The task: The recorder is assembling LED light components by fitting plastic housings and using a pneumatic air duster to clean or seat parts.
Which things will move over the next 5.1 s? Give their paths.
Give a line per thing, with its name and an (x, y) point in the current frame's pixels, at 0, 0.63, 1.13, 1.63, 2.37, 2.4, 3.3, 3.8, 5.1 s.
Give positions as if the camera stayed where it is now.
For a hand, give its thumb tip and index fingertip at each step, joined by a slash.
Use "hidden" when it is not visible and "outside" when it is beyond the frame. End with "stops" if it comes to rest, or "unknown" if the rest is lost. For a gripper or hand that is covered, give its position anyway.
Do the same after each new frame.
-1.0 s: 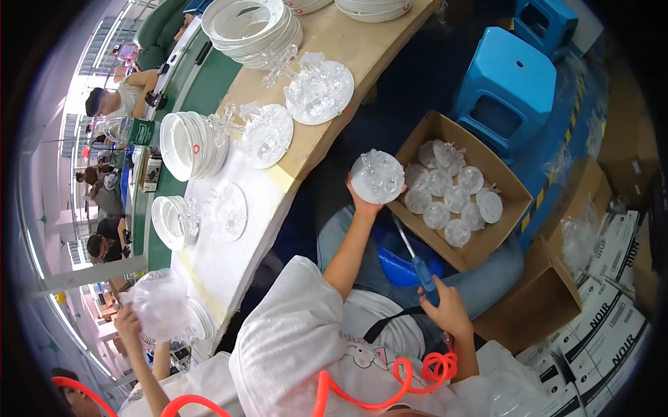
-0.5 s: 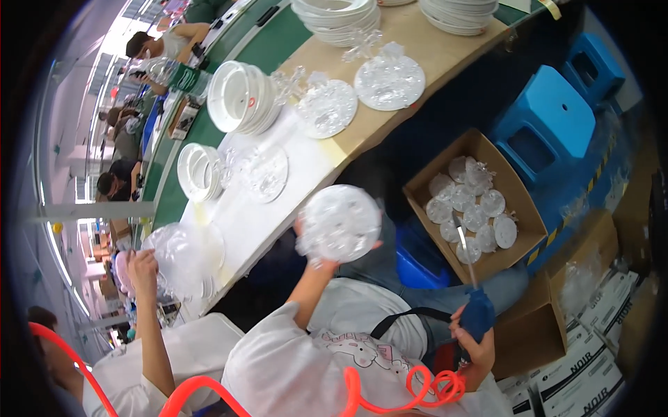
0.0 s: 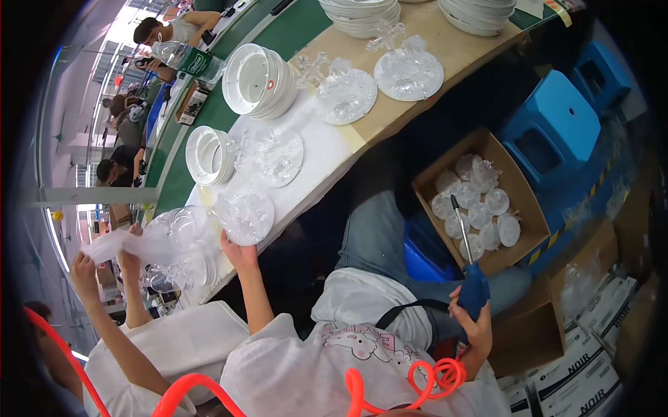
round white LED light with crystals: (245, 217) (261, 199) stops
round white LED light with crystals: (508, 229) (508, 229) (508, 229) (504, 236) (500, 233) (501, 231) (452, 169) (453, 166) (457, 163)
blue air duster gun with coiled hose: (474, 289) (462, 285) (471, 277) (487, 273) (496, 270) (496, 270) (442, 250) (470, 265) (467, 262)
left hand: (221, 227)/(228, 210) (207, 234)/(202, 223) (494, 217)/(503, 191) (490, 254)/(510, 234) (489, 247)/(511, 231) (492, 245)/(510, 226) (443, 150)/(462, 150) (437, 150)/(462, 144) (448, 149)/(464, 142)
right hand: (455, 308)/(456, 294) (449, 300)/(452, 293) (460, 281)/(461, 281) (478, 271)/(478, 269) (490, 271)/(490, 269) (490, 272)/(490, 270) (438, 267)/(446, 259) (458, 279)/(459, 274) (454, 275)/(455, 270)

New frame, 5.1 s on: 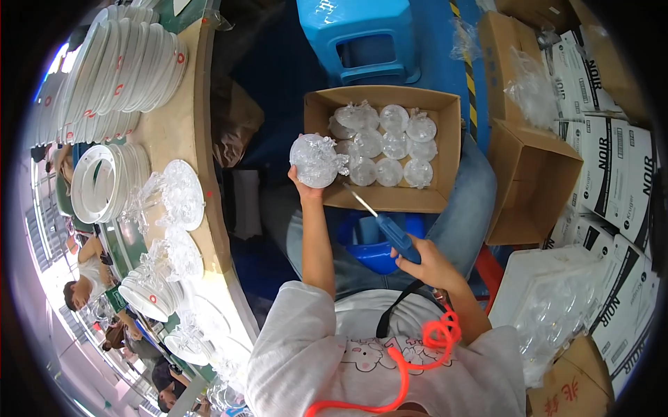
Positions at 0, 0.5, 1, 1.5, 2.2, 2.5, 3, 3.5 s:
round white LED light with crystals: (314, 161) (309, 167) (320, 169) (311, 165) (326, 158) (323, 165) (315, 172) (294, 282)
blue air duster gun with coiled hose: (398, 239) (399, 243) (377, 253) (360, 244) (371, 255) (371, 260) (378, 252) (366, 146)
left hand: (291, 167)/(300, 136) (279, 178)/(292, 144) (296, 173)/(305, 144) (281, 165)/(300, 142) (290, 159)/(316, 133) (292, 167)/(313, 143) (288, 172)/(310, 145) (267, 285)/(278, 253)
right hand: (396, 265)/(395, 256) (400, 263)/(400, 254) (385, 271)/(387, 255) (370, 269)/(372, 257) (383, 277)/(389, 258) (383, 280)/(387, 260) (386, 277)/(390, 256) (352, 137)/(359, 153)

